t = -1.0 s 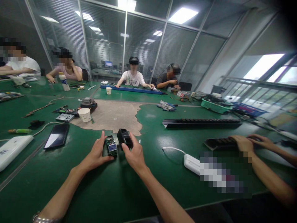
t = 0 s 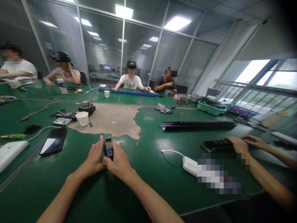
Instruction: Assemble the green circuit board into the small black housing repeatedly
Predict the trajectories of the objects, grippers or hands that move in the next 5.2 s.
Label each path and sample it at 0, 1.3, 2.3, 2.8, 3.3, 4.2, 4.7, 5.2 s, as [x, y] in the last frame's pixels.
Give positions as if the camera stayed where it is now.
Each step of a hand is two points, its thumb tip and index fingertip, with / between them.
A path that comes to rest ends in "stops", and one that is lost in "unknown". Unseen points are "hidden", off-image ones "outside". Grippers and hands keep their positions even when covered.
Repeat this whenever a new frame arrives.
small black housing: [109, 148] [133, 145] [109, 144] [108, 146] [111, 142] [109, 144] [109, 146] [130, 145]
right hand: [107, 159]/[110, 142] [131, 153]/[136, 139] [108, 154]/[113, 139] [106, 157]/[114, 138] [109, 151]/[117, 134] [107, 154]/[110, 141] [108, 154]/[112, 139] [129, 153]/[133, 139]

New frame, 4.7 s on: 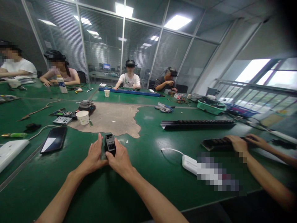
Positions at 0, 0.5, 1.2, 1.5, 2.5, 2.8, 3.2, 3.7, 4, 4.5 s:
small black housing: [110, 144] [131, 143] [123, 139] [112, 143] [110, 149] [110, 149] [109, 143] [124, 144] [125, 145] [121, 141]
left hand: [108, 158]/[101, 135] [111, 158]/[103, 134] [111, 158]/[101, 134] [109, 157]/[101, 134] [111, 163]/[102, 136] [111, 162]/[102, 135] stops
right hand: [109, 152]/[113, 138] [130, 151]/[133, 138] [123, 148]/[128, 134] [110, 153]/[116, 136] [125, 138]/[125, 144] [116, 139]/[118, 136] [109, 149]/[111, 143] [124, 149]/[127, 142] [122, 154]/[130, 140] [120, 147]/[125, 135]

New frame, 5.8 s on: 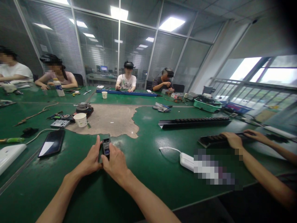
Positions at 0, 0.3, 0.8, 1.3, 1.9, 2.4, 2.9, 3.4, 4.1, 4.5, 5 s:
small black housing: [107, 148] [115, 139] [125, 145] [126, 144] [118, 142] [107, 146] [108, 148] [108, 146] [126, 146] [126, 145] [121, 141]
right hand: [104, 156]/[109, 144] [114, 146]/[118, 135] [125, 152]/[128, 141] [125, 152]/[131, 139] [119, 147]/[121, 138] [104, 150]/[108, 144] [106, 157]/[110, 146] [106, 154]/[110, 143] [125, 152]/[128, 142] [126, 153]/[131, 140] [122, 146]/[124, 138]

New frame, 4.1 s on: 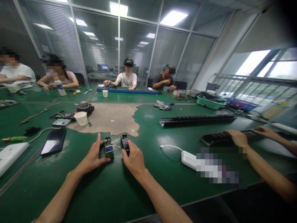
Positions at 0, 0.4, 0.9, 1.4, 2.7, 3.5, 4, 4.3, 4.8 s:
small black housing: [125, 144] [126, 143] [121, 139] [108, 141] [119, 139] [124, 142] [106, 142] [104, 144] [105, 147]
left hand: [108, 157]/[101, 135] [109, 156]/[100, 134] [108, 157]/[100, 135] [107, 157]/[97, 135] [108, 158]/[98, 134] [108, 157]/[98, 134] [107, 157]/[95, 135] [105, 155]/[94, 135] [102, 156]/[97, 135]
right hand: [125, 150]/[128, 140] [125, 151]/[131, 138] [122, 144]/[124, 136] [106, 146]/[109, 141] [120, 144]/[123, 137] [124, 148]/[127, 138] [107, 146]/[109, 137] [104, 151]/[107, 143] [101, 155]/[111, 138]

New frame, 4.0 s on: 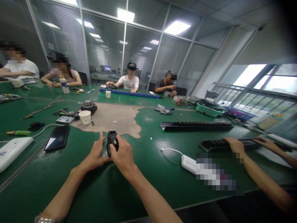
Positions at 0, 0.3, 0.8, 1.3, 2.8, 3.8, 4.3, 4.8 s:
small black housing: [112, 141] [110, 143] [110, 146] [117, 136] [128, 142] [113, 141] [109, 144] [112, 145]
right hand: [113, 145]/[115, 137] [110, 150]/[112, 143] [106, 154]/[116, 138] [116, 143]/[123, 130] [127, 149]/[132, 138] [112, 144]/[116, 134] [108, 149]/[112, 140] [111, 148]/[118, 137]

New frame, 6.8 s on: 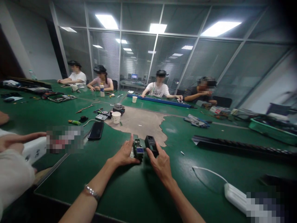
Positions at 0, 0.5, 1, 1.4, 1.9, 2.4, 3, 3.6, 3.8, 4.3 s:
small black housing: [151, 146] [153, 151] [153, 151] [152, 148] [140, 144] [138, 147] [138, 148] [154, 148] [155, 152] [155, 152]
right hand: [149, 149]/[156, 141] [150, 156]/[159, 147] [150, 155]/[156, 145] [151, 150]/[157, 143] [137, 150]/[144, 138] [136, 152]/[141, 142] [136, 155]/[142, 143] [154, 153]/[156, 143] [155, 157]/[158, 147] [154, 158]/[159, 146]

